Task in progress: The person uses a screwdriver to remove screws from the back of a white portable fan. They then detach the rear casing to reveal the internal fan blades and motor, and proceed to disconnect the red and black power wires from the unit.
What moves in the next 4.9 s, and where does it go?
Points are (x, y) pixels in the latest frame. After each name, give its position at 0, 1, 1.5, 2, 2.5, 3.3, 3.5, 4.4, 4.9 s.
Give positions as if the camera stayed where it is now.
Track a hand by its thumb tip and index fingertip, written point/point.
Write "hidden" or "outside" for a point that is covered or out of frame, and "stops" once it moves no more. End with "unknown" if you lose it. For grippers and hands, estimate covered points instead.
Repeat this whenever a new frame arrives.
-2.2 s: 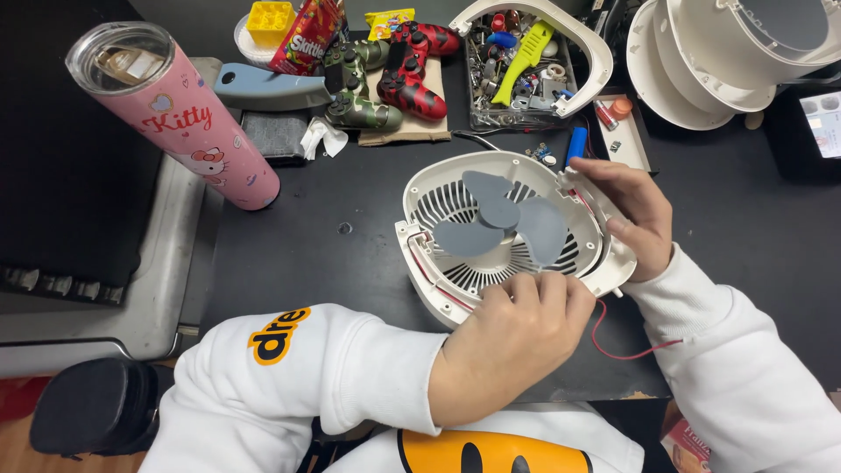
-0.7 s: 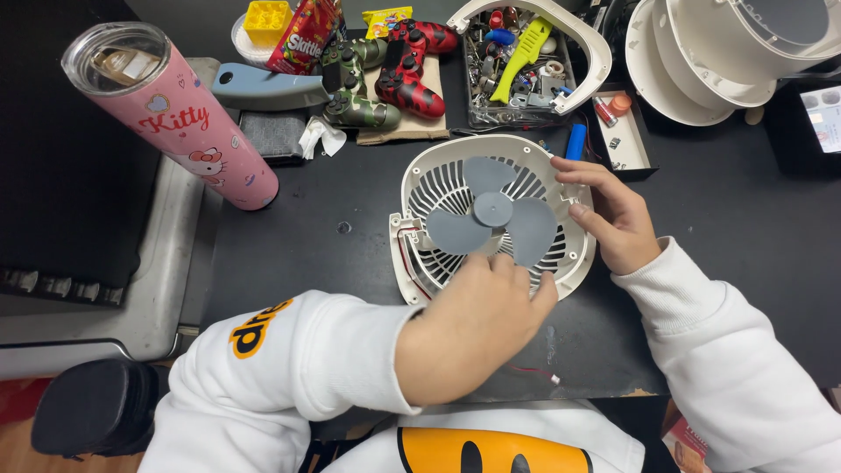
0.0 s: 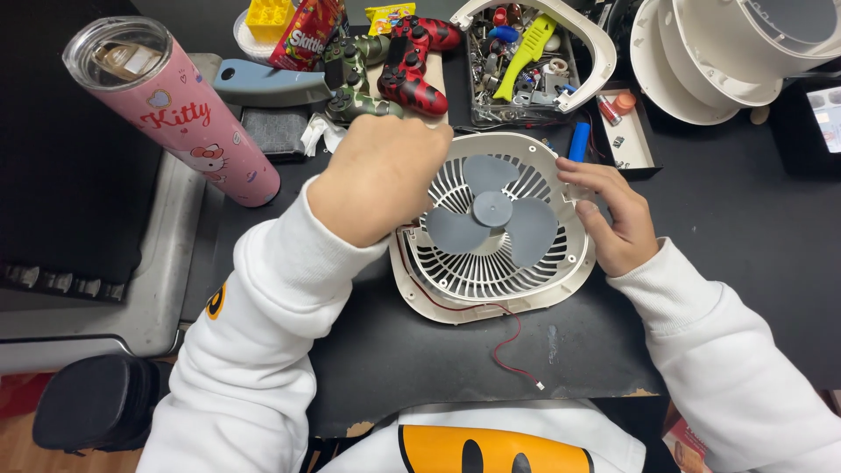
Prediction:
white fan housing with gray blades and red-black wire: (491, 217) (490, 215) (488, 215) (487, 216) (486, 216) (492, 206) (493, 204) (496, 204) (502, 181)
white U-shaped plastic fan bracket: (491, 310) (492, 308) (486, 308) (484, 309) (484, 310) (492, 300) (487, 293) (488, 304) (483, 299)
left hand: (414, 194)/(428, 148) (418, 204)/(387, 190) (416, 175)/(396, 181) (432, 172)/(406, 153) (436, 177)/(419, 150) (473, 292)/(446, 250) (477, 278)/(450, 263) (481, 277)/(465, 277) (504, 285)/(482, 282)
right hand: (580, 198)/(557, 176) (581, 198)/(562, 185) (507, 319)/(509, 319) (505, 328)/(496, 325) (510, 331)/(506, 325) (534, 308)/(527, 313) (533, 304)/(529, 300) (560, 304)/(542, 306) (545, 308)/(524, 296)

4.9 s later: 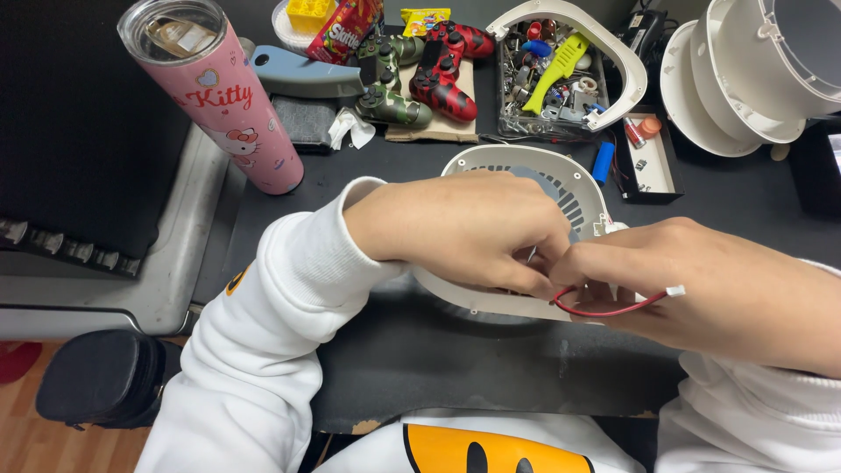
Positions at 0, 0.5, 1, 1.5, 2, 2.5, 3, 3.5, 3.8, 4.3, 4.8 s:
white fan housing with gray blades and red-black wire: (552, 191) (545, 198) (544, 199) (544, 200) (545, 215) (523, 226) stops
white U-shaped plastic fan bracket: (518, 306) (518, 315) (517, 317) (520, 324) (523, 324) (525, 326) (519, 324) (512, 328) (509, 335) stops
left hand: (548, 294)/(523, 289) (538, 304)/(554, 317) (532, 300)/(530, 308) (541, 295)/(555, 310) (525, 275)/(504, 271) (472, 177)/(461, 179) (432, 126)/(430, 128) (441, 111)/(426, 110) (422, 103)/(403, 100) (406, 23)/(371, 68) (522, 89)/(522, 99)
right hand: (580, 320)/(562, 306) (574, 333)/(572, 309) (601, 318)/(601, 317) (586, 328)/(599, 321) (594, 320)/(599, 333) (592, 332)/(600, 332) (587, 332)/(488, 301) (571, 327)/(477, 330) (559, 332)/(474, 338) stops

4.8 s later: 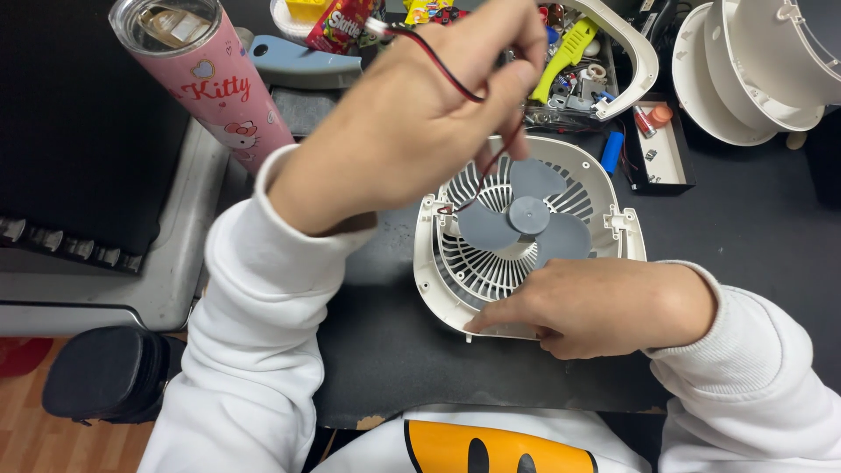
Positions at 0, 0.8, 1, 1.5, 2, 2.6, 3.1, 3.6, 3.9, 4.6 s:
white fan housing with gray blades and red-black wire: (527, 218) (524, 223) (526, 225) (522, 237) (519, 235) (520, 233) (522, 235) (532, 233) (536, 234) (582, 173)
white U-shaped plastic fan bracket: (513, 332) (518, 326) (522, 331) (550, 377) (746, 86) (579, 17) (578, 56) (602, 55) stops
left hand: (523, 74)/(524, 86) (572, 108)/(571, 118) (560, 117)/(556, 117) (544, 97)/(539, 95) (500, 139)/(497, 150) (481, 174)/(472, 179) (488, 170)/(486, 178) (503, 199)/(502, 212) (441, 267)/(467, 280) (524, 78)/(549, 84)
right hand: (559, 330)/(472, 332) (570, 328)/(508, 312) (583, 336)/(525, 325) (667, 363)/(621, 367) (791, 70)/(798, 37) (610, 26)/(594, 16) (607, 64)/(601, 54) (546, 142)/(537, 115) (543, 182)/(524, 163) (672, 133)/(652, 92)

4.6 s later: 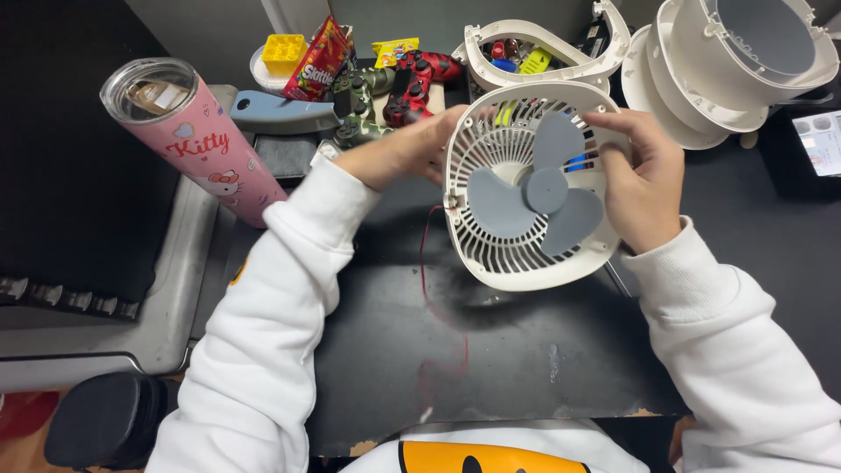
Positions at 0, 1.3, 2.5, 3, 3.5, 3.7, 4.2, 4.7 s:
white fan housing with gray blades and red-black wire: (534, 188) (489, 194) stops
left hand: (458, 113)/(495, 112) (411, 147)/(450, 125) (422, 149)/(452, 128) stops
right hand: (611, 146)/(586, 111) (569, 234)/(567, 153) (536, 217)/(561, 156) (530, 213)/(556, 164) (540, 223)/(555, 201) (535, 215)/(559, 171) (537, 220)/(554, 185) (580, 230)/(538, 251)

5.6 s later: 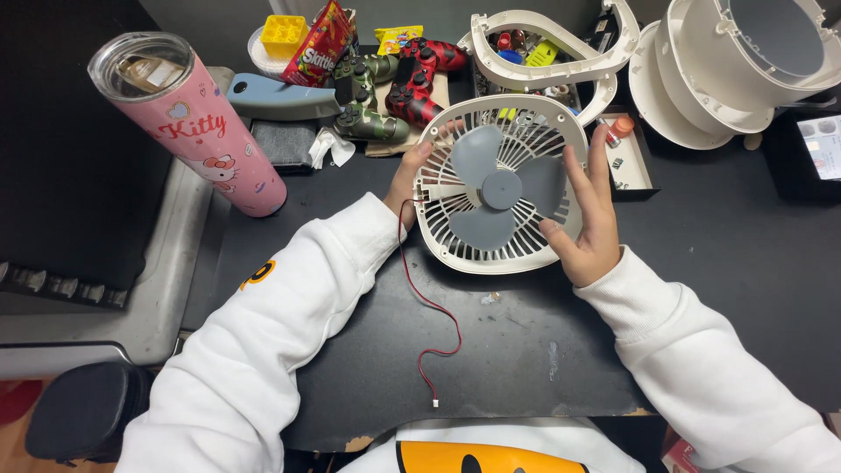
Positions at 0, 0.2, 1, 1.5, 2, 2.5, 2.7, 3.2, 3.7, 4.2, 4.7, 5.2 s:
right hand: (541, 220)/(566, 146) (545, 219)/(542, 166) (551, 215)/(565, 149) (557, 206)/(567, 146) (557, 207)/(554, 188) (554, 204)/(574, 151) (559, 209)/(554, 212) (547, 227)/(548, 197) (546, 215)/(535, 171) (541, 217)/(543, 160) (546, 218)/(551, 161) (535, 214)/(543, 164)

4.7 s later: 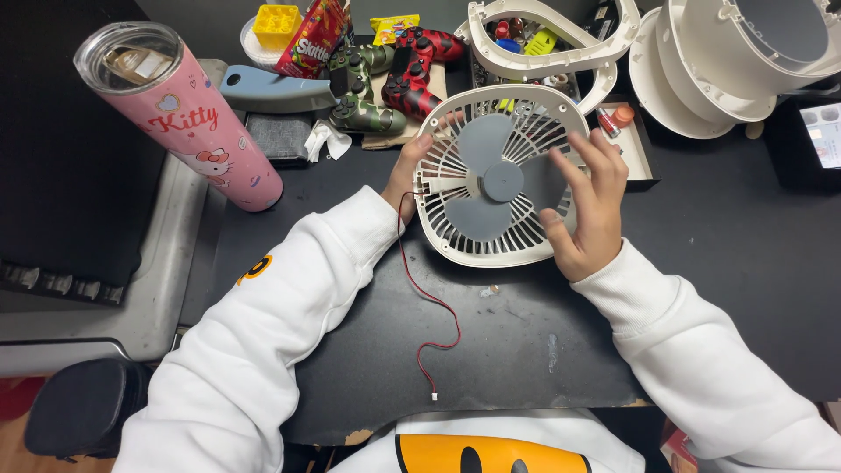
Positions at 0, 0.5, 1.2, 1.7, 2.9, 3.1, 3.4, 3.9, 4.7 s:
right hand: (546, 210)/(551, 152) (535, 206)/(543, 155) (556, 231)/(560, 221) (574, 212)/(570, 242) (553, 187)/(551, 156) (577, 214)/(555, 248) (531, 202)/(550, 152) (546, 207)/(548, 203) (549, 196)/(564, 146)

